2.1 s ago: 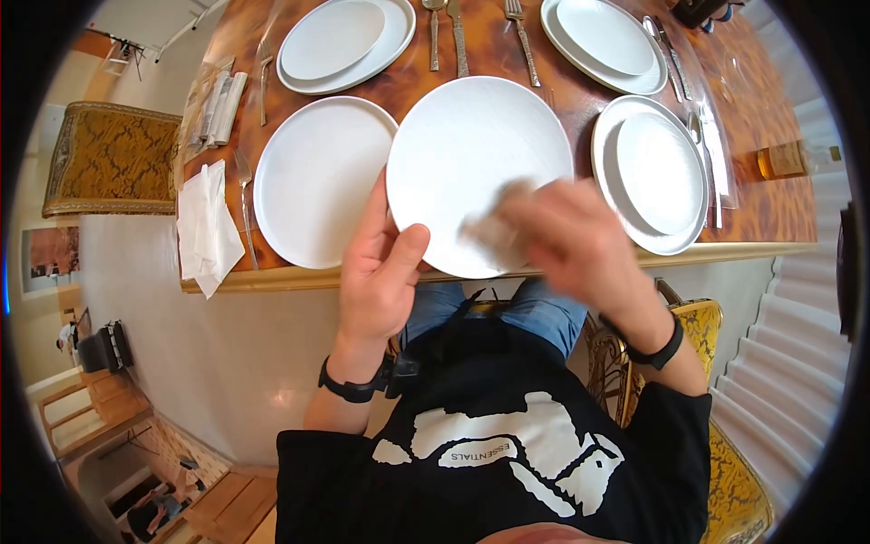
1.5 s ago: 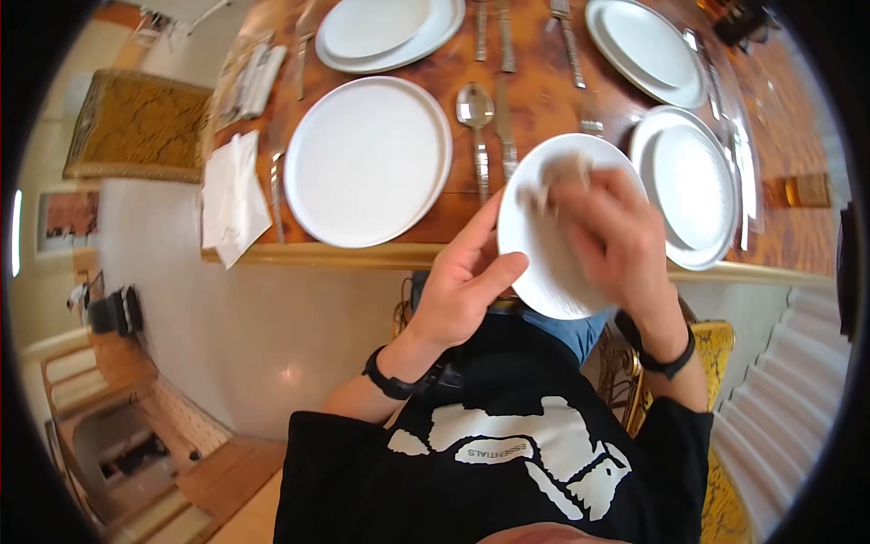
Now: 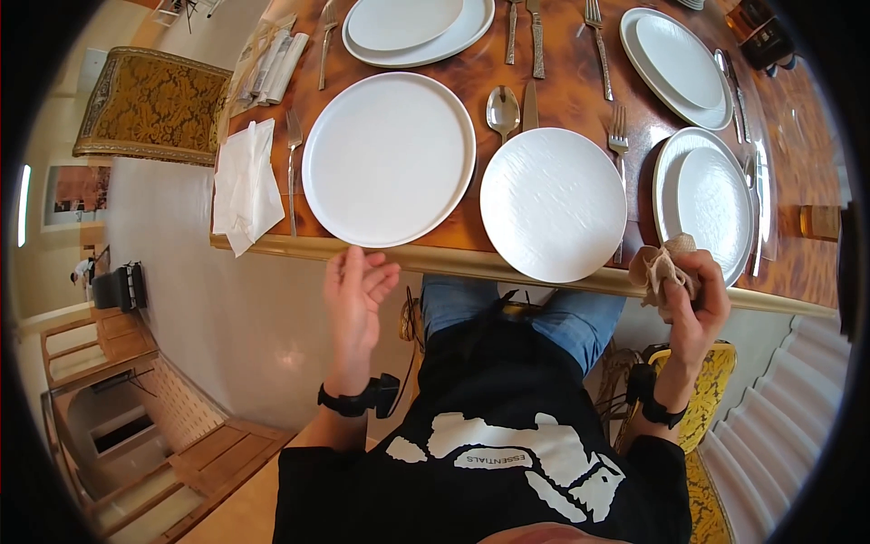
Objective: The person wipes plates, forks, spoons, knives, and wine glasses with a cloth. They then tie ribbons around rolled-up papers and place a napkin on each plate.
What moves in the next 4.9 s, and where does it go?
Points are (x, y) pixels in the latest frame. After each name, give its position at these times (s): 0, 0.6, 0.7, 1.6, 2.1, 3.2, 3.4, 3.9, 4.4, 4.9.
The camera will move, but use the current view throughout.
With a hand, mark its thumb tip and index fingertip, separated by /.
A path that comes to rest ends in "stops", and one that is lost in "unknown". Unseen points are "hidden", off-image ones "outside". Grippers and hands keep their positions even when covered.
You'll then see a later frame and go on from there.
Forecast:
beige cloth: (663, 272) (693, 237) (694, 175) (622, 50) (534, 88) (733, 265) (736, 270) (735, 281) (732, 289) (736, 301)
small white plate: (553, 205) (553, 205) (553, 205) (553, 205) (553, 205) (553, 205) (553, 205) (556, 204) (386, 151) (378, 152)
large white rimmed plate: (389, 159) (370, 151) (422, 109) (589, 128) (573, 118) (387, 156) stops
left hand: (355, 248)/(367, 250) (319, 236)/(303, 192) (365, 209)/(338, 150) (541, 214)/(519, 131) (518, 213)/(487, 129) (351, 226)/(342, 209) (356, 223)/(345, 210) (510, 245)/(515, 251) (346, 204)/(355, 208) (331, 196)/(322, 189)
right hand: (672, 283)/(678, 264) (705, 254)/(719, 232) (705, 196)/(717, 167) (651, 68)/(647, 24) (583, 146)/(553, 109) (766, 292)/(779, 251) (764, 293)/(776, 253) (762, 303)/(773, 260) (759, 307)/(768, 271) (759, 324)/(770, 290)

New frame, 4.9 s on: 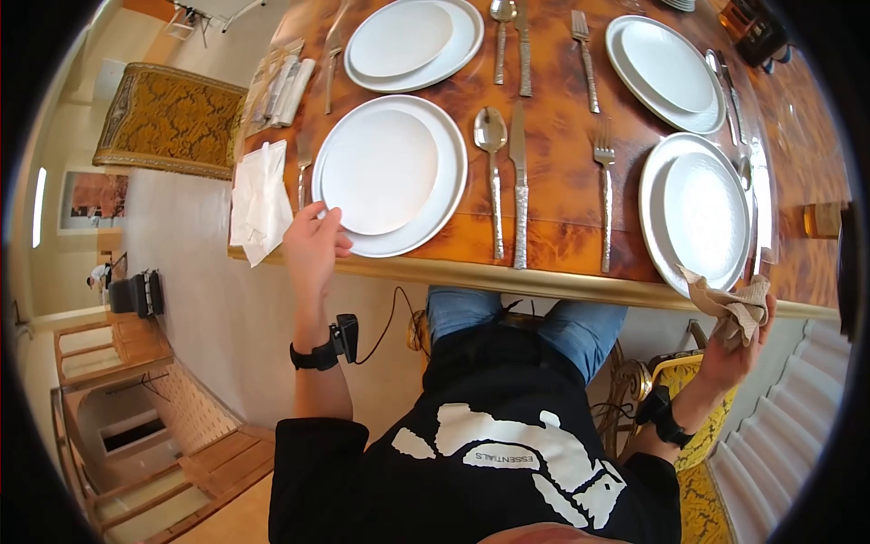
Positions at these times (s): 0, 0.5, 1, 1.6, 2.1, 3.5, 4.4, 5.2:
beige cloth: (731, 306) (768, 297) (785, 272) (693, 210) (701, 207) (747, 331) (703, 249) (679, 262)
small white plate: (705, 215) (705, 215) (720, 229) (652, 224) (653, 244) (574, 191) stops
left hand: (336, 212)/(329, 206) (672, 198)/(656, 185) (698, 213)/(694, 188) (609, 238)/(613, 182) (613, 258)/(615, 202) (659, 276)/(650, 264) (650, 288)/(650, 213) (654, 295)/(657, 228)
right hand: (756, 329)/(767, 293) (788, 322)/(794, 297) (789, 296)/(803, 276) (692, 267)/(692, 244) (697, 233)/(706, 192) (755, 341)/(768, 325) (692, 309)/(692, 280) (684, 311)/(677, 284)

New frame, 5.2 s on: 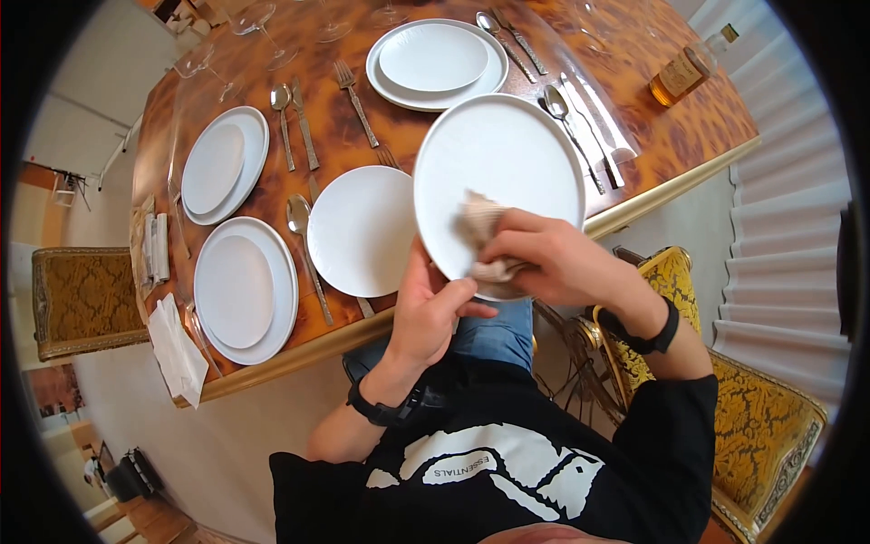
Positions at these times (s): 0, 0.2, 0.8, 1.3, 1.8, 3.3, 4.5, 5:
beige cloth: (485, 234) (558, 151) (670, 246) (638, 253) (627, 248) (641, 251) (648, 237) (655, 217)
small white plate: (368, 231) (368, 231) (368, 231) (368, 231) (363, 224) (516, 169) stops
large white rimmed plate: (499, 196) (517, 198) (518, 182) (512, 177) stops
left hand: (472, 279)/(452, 218) (488, 282)/(465, 216) (508, 240)/(484, 203) (443, 283)/(448, 268) (374, 283)/(388, 277) (29, 316)/(88, 90) (375, 67)/(362, 76) (388, 58)/(392, 66)
right hand: (523, 270)/(490, 256) (559, 157)/(561, 121) (675, 251)/(684, 239) (647, 262)/(653, 245) (638, 260)/(645, 242) (648, 261)/(657, 245) (656, 248)/(664, 236) (658, 236)/(672, 220)

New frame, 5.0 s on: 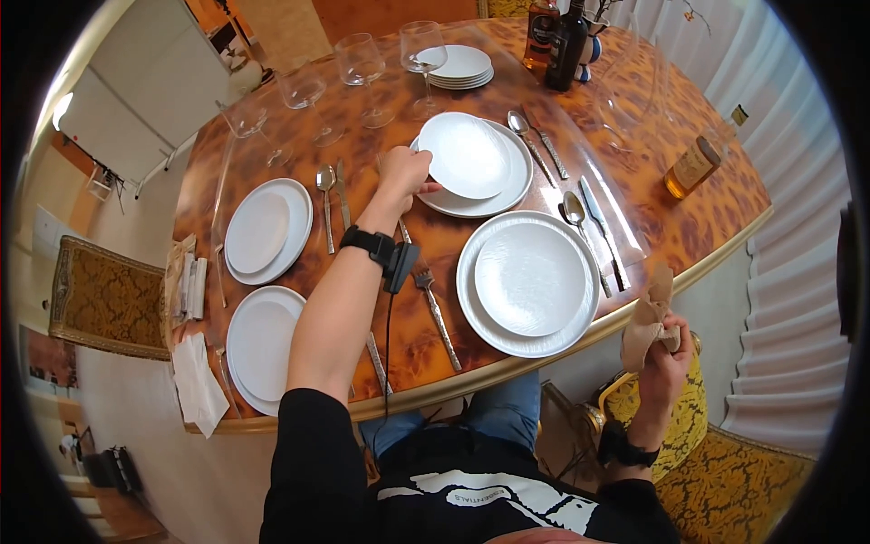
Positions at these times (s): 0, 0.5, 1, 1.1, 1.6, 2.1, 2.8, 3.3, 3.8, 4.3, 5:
beige cloth: (650, 322) (440, 251) (399, 325) (443, 287) (420, 262) (536, 310) (584, 326) (605, 321) (619, 325) (432, 297) (463, 232)
small white plate: (464, 155) (428, 265) (419, 296) (411, 305) (431, 306) (363, 239) (368, 225) stops
large white rimmed plate: (473, 169) (473, 169) (473, 169) (473, 169) (473, 169) (473, 169) (473, 169) (473, 169) (467, 160) (457, 257) (451, 294)
left hand: (425, 160)/(429, 167) (397, 314)/(383, 263) (382, 350)/(370, 300) (378, 352)/(364, 302) (396, 357)/(380, 309) (332, 274)/(327, 255) (346, 252)/(346, 242) (414, 220)/(410, 221) (454, 186)/(449, 173) (412, 326)/(400, 270) (399, 356)/(390, 302)
right hand: (651, 340)/(665, 324) (462, 285)/(448, 254) (429, 356)/(405, 335) (463, 310)/(443, 285) (428, 278)/(422, 252) (541, 314)/(538, 301) (589, 328)/(588, 315) (609, 330)/(610, 314) (625, 332)/(630, 314) (457, 332)/(446, 318) (471, 247)/(463, 215)

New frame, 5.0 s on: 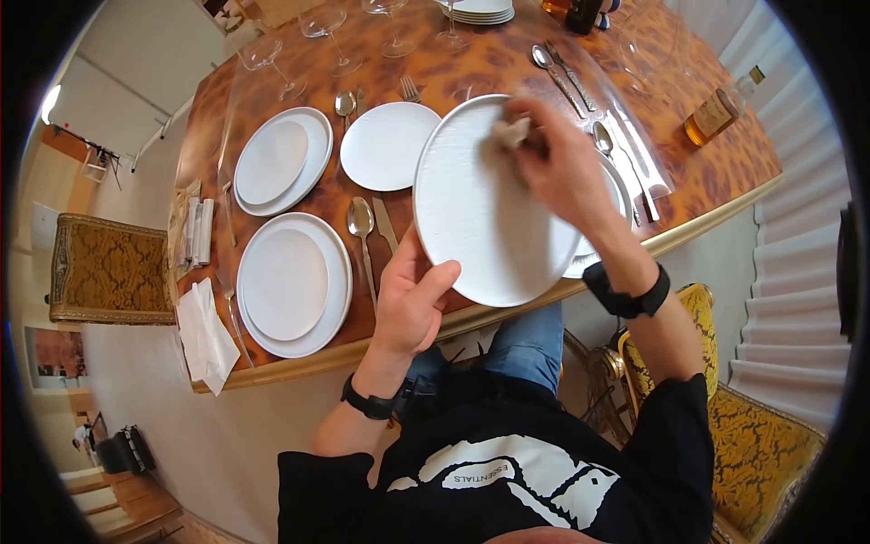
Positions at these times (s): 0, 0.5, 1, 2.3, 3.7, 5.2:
beige cloth: (515, 132) (451, 174) (682, 201) (673, 268) (681, 274) (668, 273)
small white plate: (390, 146) (390, 146) (390, 146) (390, 146) (495, 80) (493, 83)
large white rimmed plate: (499, 200) (496, 181) (492, 84) (490, 92) stops
left hand: (450, 262)/(436, 204) (446, 236)/(435, 180) (461, 98)/(463, 90) (459, 101)/(455, 100) (456, 90)/(456, 93) (246, 175)/(250, 175)
right hand: (523, 147)/(517, 113) (491, 197)/(471, 178) (690, 209)/(698, 186) (682, 273)/(688, 254) (686, 279)/(692, 264) (677, 278)/(683, 258)

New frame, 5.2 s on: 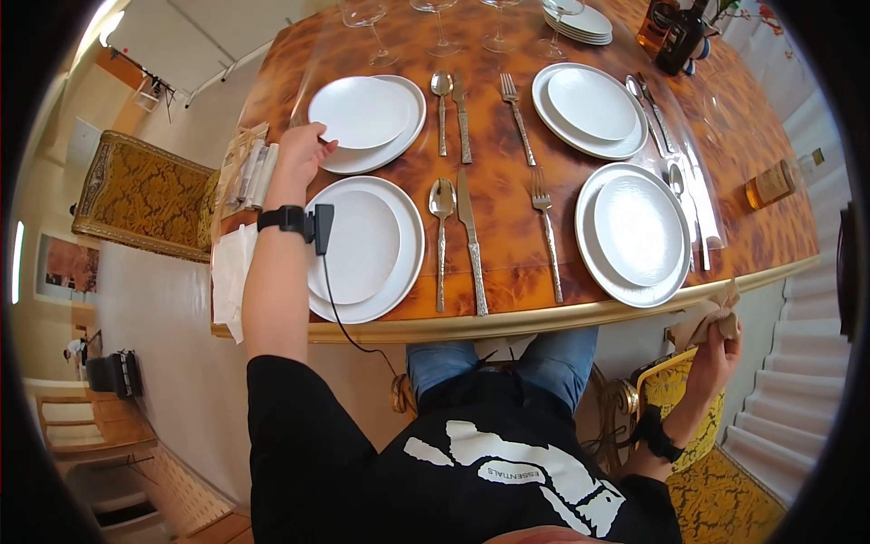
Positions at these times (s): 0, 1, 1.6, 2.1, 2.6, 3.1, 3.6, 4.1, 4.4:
beige cloth: (710, 321) (501, 224) (519, 189) (663, 243) (674, 268) (675, 273) (680, 272) (541, 151) (568, 132)
small white plate: (359, 113) (537, 200) (575, 214) (510, 109) (519, 110) (486, 111) stops
large white rimmed plate: (370, 125) (370, 125) (370, 125) (370, 125) (370, 125) (366, 124) (358, 115) (492, 157) (519, 194)
left hand: (327, 127)/(330, 129) (478, 234)/(472, 186) (493, 239)/(482, 188) (445, 126)/(448, 115) (462, 133)/(460, 132) (317, 147)/(307, 150) (307, 135)/(312, 128) (448, 245)/(427, 174) (471, 275)/(453, 200)
right hand: (717, 327)/(726, 310) (522, 251)/(510, 231) (544, 214)/(531, 187) (671, 256)/(671, 241) (684, 274)/(683, 266) (686, 280)/(686, 271) (690, 278)/(693, 264) (557, 190)/(552, 160) (583, 140)/(575, 116)

